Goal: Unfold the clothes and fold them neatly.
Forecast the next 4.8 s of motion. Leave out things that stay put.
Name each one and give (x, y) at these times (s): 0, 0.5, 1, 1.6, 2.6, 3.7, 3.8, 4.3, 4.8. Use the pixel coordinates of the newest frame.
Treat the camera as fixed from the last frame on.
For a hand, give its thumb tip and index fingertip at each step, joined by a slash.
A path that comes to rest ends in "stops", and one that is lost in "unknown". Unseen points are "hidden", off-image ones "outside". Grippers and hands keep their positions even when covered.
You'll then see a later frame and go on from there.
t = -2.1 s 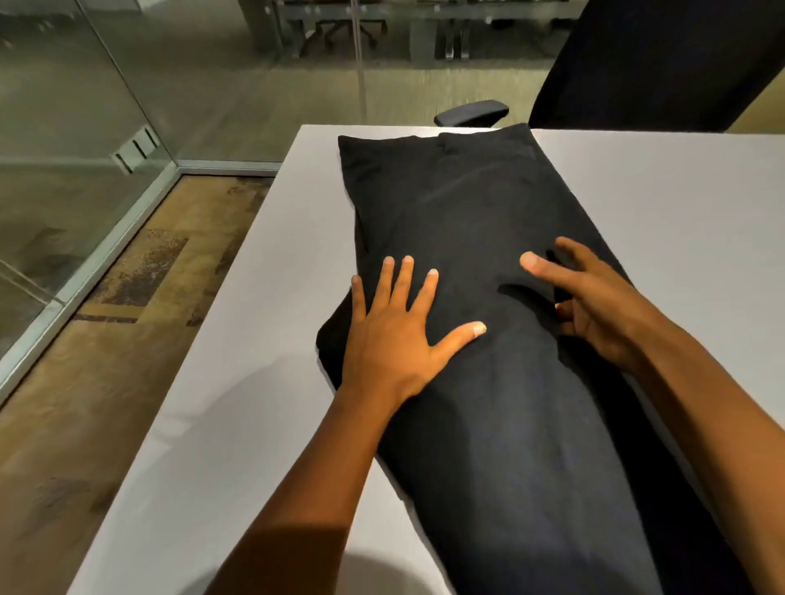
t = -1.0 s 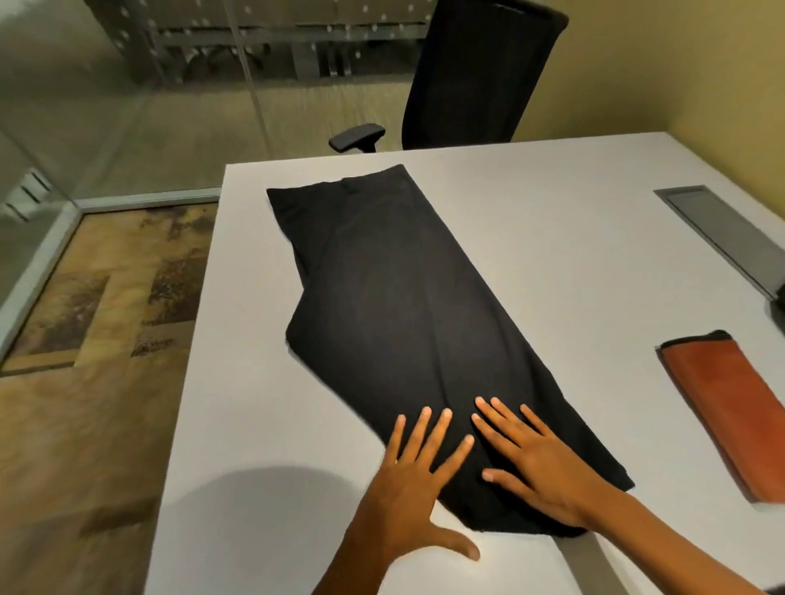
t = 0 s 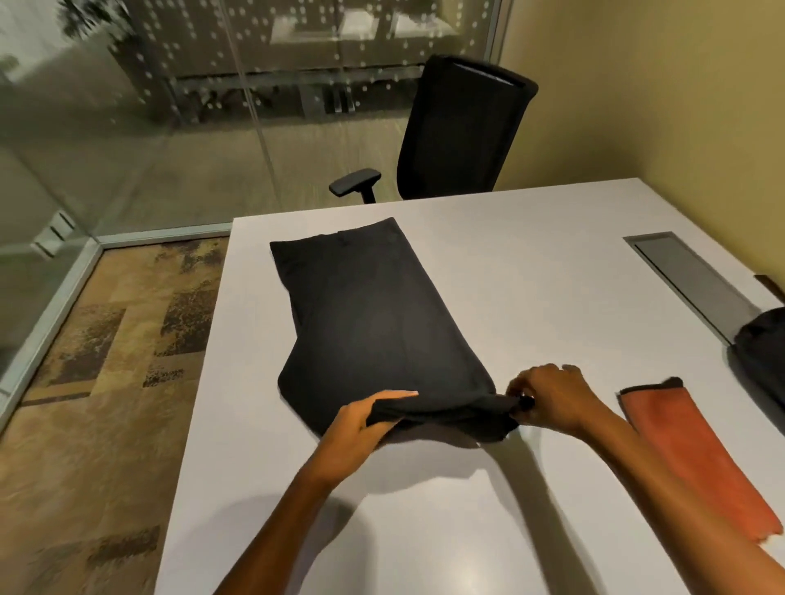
black shorts: (374, 331) (374, 306) (366, 308) (365, 322) (353, 330) (360, 295) (357, 294) (354, 299) (370, 309)
left hand: (400, 416)/(418, 396) (326, 268)/(328, 271) (351, 293)/(337, 284) (365, 311)/(340, 291) (288, 369)/(282, 338) (283, 262)/(275, 248) (322, 260)/(320, 243) (320, 272)/(295, 259) (345, 306)/(333, 297)
right hand: (512, 411)/(506, 406) (397, 218)/(402, 209) (337, 272)/(332, 256) (358, 306)/(355, 277) (442, 348)/(438, 332) (398, 239)/(408, 236) (385, 233)/(392, 221) (381, 258)/(390, 247) (406, 296)/(431, 286)

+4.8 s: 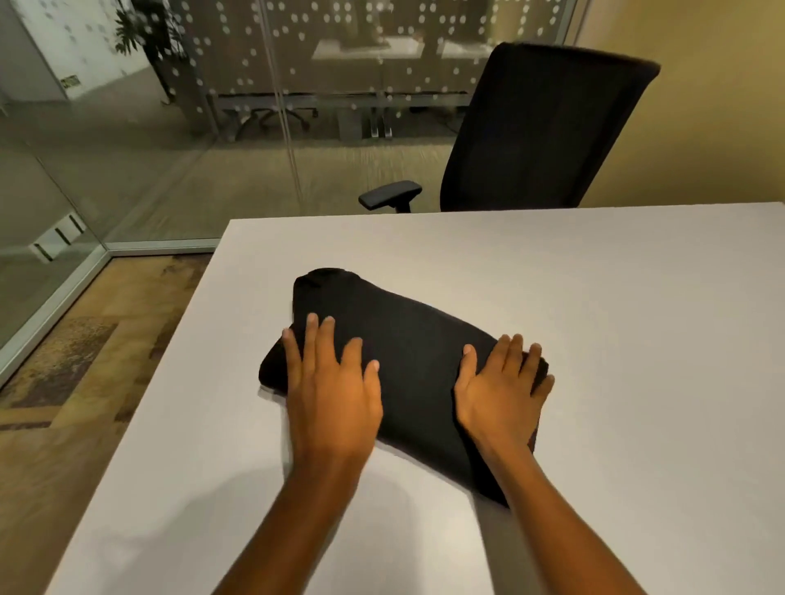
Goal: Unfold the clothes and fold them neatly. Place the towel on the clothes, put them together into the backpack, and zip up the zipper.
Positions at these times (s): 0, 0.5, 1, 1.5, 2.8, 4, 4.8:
black shorts: (411, 368) (447, 450) (485, 492) (518, 548) outside outside outside
left hand: (369, 361)/(351, 343) (431, 508)/(399, 394) outside/(442, 540) outside/(511, 549) outside outside outside
right hand: (471, 349)/(508, 336) outside/(523, 587) outside outside outside outside outside

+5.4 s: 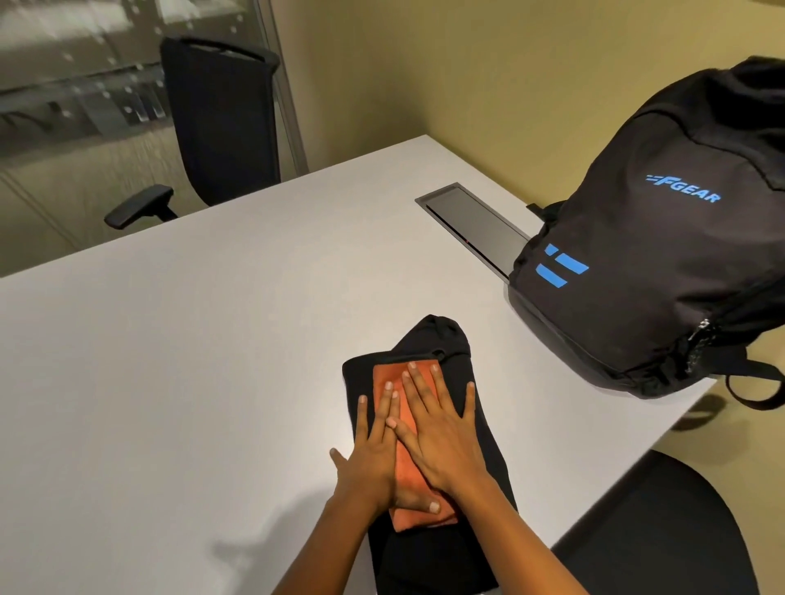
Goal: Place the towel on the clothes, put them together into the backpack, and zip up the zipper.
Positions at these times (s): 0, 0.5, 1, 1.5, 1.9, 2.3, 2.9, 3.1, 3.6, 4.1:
orange towel: (415, 442) (440, 433) stops
black backpack with blue logo: (662, 233) (662, 233) (662, 233) (662, 233) (675, 251) (659, 268) (656, 262) (631, 244) (263, 314) outside
left hand: (445, 506)/(391, 392) (456, 482)/(422, 370) (581, 316)/(576, 240) (734, 293)/(710, 202) (755, 258)/(728, 171) (779, 255)/(734, 174) (711, 208)/(696, 159) (628, 139)/(637, 80) (2, 97)/(50, 16) outside
right hand: (391, 414)/(404, 378) (427, 410)/(441, 366) (578, 293)/(593, 236) (780, 160)/outside (779, 136)/outside (763, 172)/(780, 166) (769, 84)/(775, 86) outside outside outside

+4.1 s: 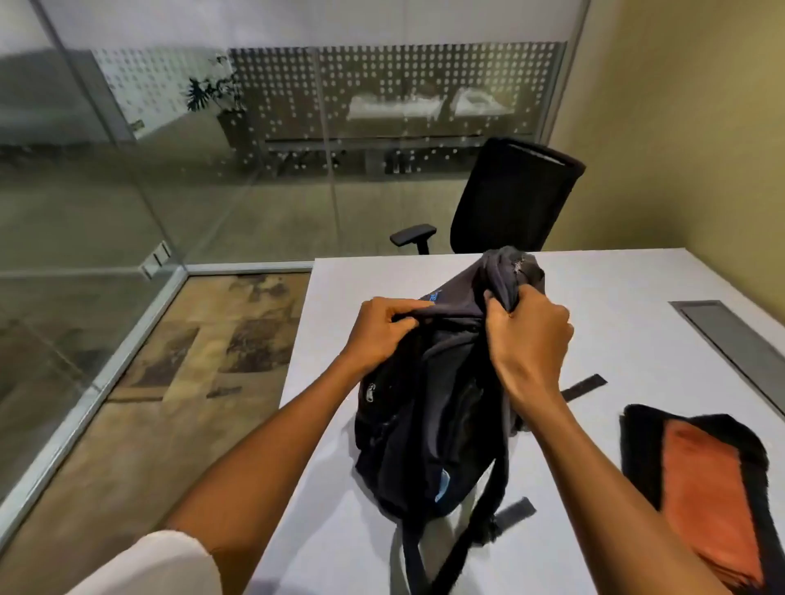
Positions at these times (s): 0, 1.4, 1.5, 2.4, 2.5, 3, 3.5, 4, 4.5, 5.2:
black backpack with blue logo: (442, 393) (493, 409) (501, 412) (514, 422) (519, 432) (513, 455) (494, 451) (457, 449) (449, 452) (486, 466)
left hand: (411, 324)/(430, 305) (437, 384)/(450, 356) (439, 386)/(450, 359) (434, 391)/(462, 358) (479, 382)/(492, 333) (563, 391)/(529, 364) (493, 388)/(487, 376) (418, 368)/(432, 357) (437, 363)/(425, 353) (442, 368)/(459, 369)
right hand: (498, 283)/(500, 299) (427, 503)/(425, 488) (414, 472)/(422, 473) (628, 296)/(625, 299) (623, 294)/(621, 301) (619, 320)/(614, 327) (634, 302)/(625, 309) (580, 365)/(579, 371) (552, 401)/(550, 413) (561, 337)/(547, 311)

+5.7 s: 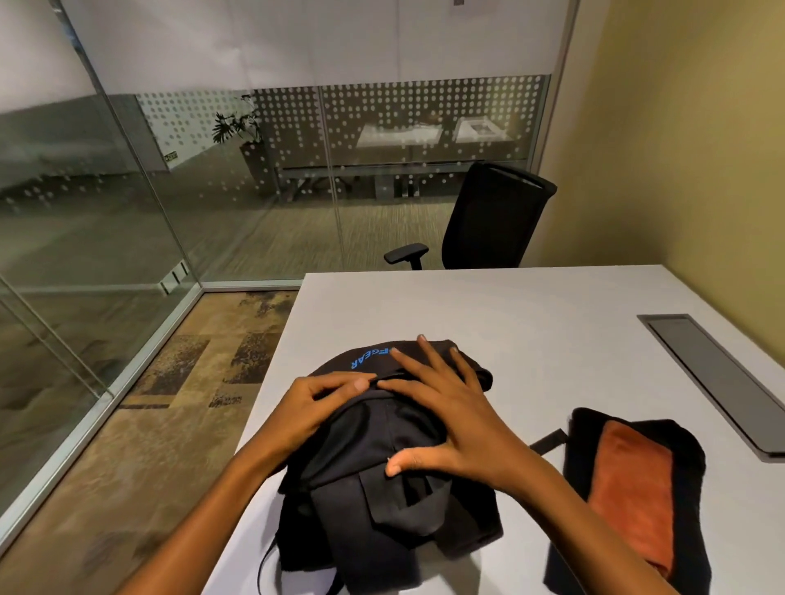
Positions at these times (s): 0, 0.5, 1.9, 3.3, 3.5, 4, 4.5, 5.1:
black shorts: (632, 503) (632, 503) (632, 503) (632, 503) (632, 503) (632, 503) (636, 524) (642, 505)
orange towel: (633, 493) (633, 493) (633, 493) (633, 493) (633, 493) (633, 493) (626, 482) (638, 467)
black backpack with blue logo: (386, 460) (391, 481) (379, 348) (402, 441) (398, 436) (415, 440) (424, 440) (424, 445)
left hand: (372, 383)/(380, 379) (367, 349)/(375, 356) (344, 189)/(347, 202) (355, 289)/(358, 303) (363, 295)/(367, 310) (377, 301)/(382, 314) (377, 306)/(384, 322) (377, 309)/(382, 325)
right hand: (385, 464)/(375, 372) (423, 570)/(405, 467) (456, 435)/(414, 383) (400, 533)/(412, 502) (392, 494)/(395, 450) (566, 437)/(565, 398) outside/(594, 494) (609, 527)/(629, 476)

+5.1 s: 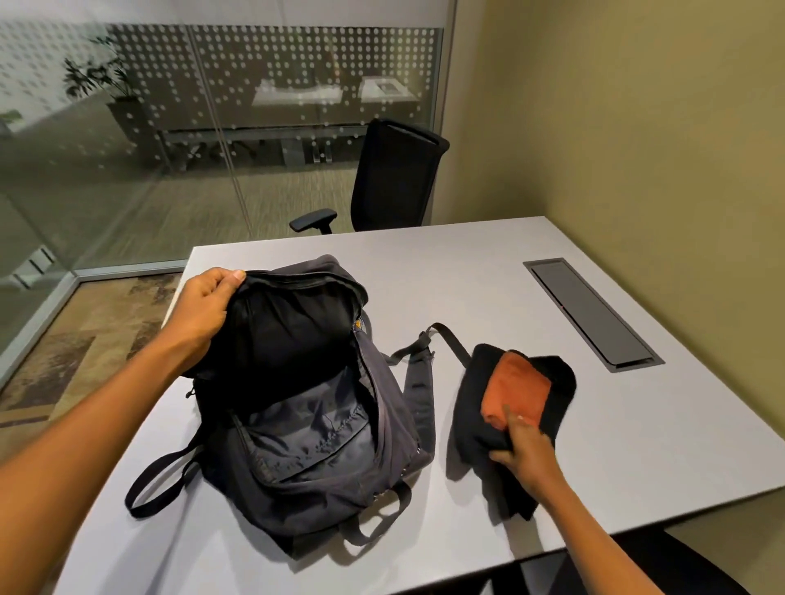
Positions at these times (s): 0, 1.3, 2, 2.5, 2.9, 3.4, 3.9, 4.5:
black shorts: (509, 423) (286, 465) (264, 434) (261, 430) (241, 389) stops
orange towel: (515, 393) (306, 408) (289, 411) (293, 404) (312, 406) stops
black backpack with blue logo: (307, 405) (280, 394) (260, 360) (265, 373) (273, 381) (256, 385) (302, 386) (305, 377)
left hand: (241, 270)/(247, 286) (210, 234)/(215, 247) (199, 220)/(201, 236) (192, 218)/(193, 233) (199, 226)/(199, 242) (199, 241)/(200, 257) (198, 256)/(207, 272) (212, 257)/(214, 270)
right hand: (489, 448)/(505, 402) (337, 462)/(291, 426) (259, 435)/(278, 369) (276, 437)/(300, 380) (330, 468)/(400, 441) (322, 425)/(328, 422) (354, 313)/(340, 304) (362, 313)/(353, 312)

